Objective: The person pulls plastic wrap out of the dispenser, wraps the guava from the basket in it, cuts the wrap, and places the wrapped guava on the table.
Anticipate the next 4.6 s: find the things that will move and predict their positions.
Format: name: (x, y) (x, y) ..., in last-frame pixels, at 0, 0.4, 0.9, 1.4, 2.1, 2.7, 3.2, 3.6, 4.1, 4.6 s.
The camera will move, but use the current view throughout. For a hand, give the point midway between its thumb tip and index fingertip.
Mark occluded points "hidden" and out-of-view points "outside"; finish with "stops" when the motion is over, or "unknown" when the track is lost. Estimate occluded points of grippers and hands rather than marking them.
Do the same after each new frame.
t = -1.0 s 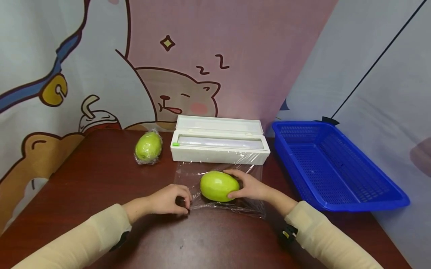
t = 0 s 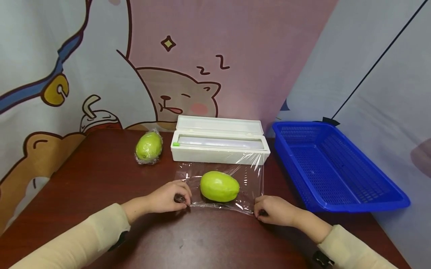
green guava: (220, 186) (220, 186) (222, 183) (223, 179) (222, 179) stops
clear plastic wrap sheet: (220, 186) (221, 186) (221, 181) (222, 177) stops
left hand: (192, 207) (191, 206) (193, 206) (195, 194) (205, 182) (213, 171) (213, 170) (214, 170) (210, 174) (200, 191)
right hand: (263, 219) (267, 218) (270, 205) (266, 191) (265, 185) (263, 183) (262, 168) (236, 181) (235, 177) (234, 175)

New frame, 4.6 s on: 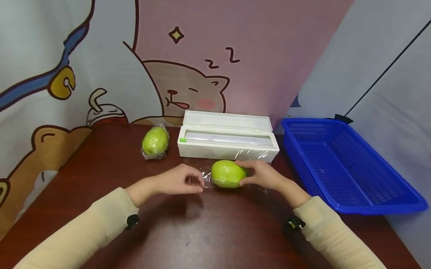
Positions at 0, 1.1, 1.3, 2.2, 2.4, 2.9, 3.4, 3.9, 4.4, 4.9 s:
green guava: (228, 173) (230, 172) (230, 172) (228, 170) (228, 170) (229, 169) (229, 168) (227, 165) (227, 164) (228, 161)
clear plastic wrap sheet: (228, 173) (228, 172) (229, 172) (229, 170) (229, 170) (229, 169) (229, 168) (226, 166) (226, 164) (227, 161)
left hand: (207, 189) (231, 169) (233, 169) (231, 166) (231, 165) (231, 164) (229, 163) (231, 159) (226, 152) (224, 165)
right hand: (242, 174) (242, 172) (242, 171) (244, 184) (245, 181) (249, 172) (253, 168) (244, 173) (241, 165) (242, 163)

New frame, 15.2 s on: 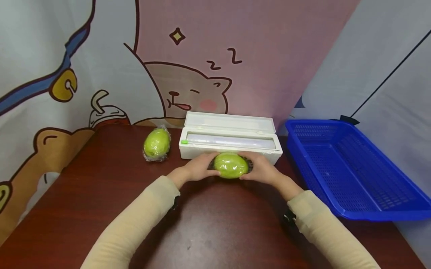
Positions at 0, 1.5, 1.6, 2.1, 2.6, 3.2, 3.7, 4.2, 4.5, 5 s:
left hand: (225, 163) (228, 166) (228, 166) (228, 165) (228, 162) (228, 162) (227, 163) (227, 164) (227, 164) (210, 148)

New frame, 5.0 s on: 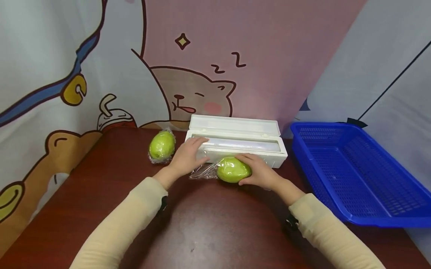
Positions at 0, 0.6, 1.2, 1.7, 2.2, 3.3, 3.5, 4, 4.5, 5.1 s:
left hand: (214, 150) (198, 144) stops
right hand: (241, 171) (242, 171) (240, 168) (237, 167) (213, 141) (196, 144) (196, 145) (197, 145) (198, 145) (203, 145)

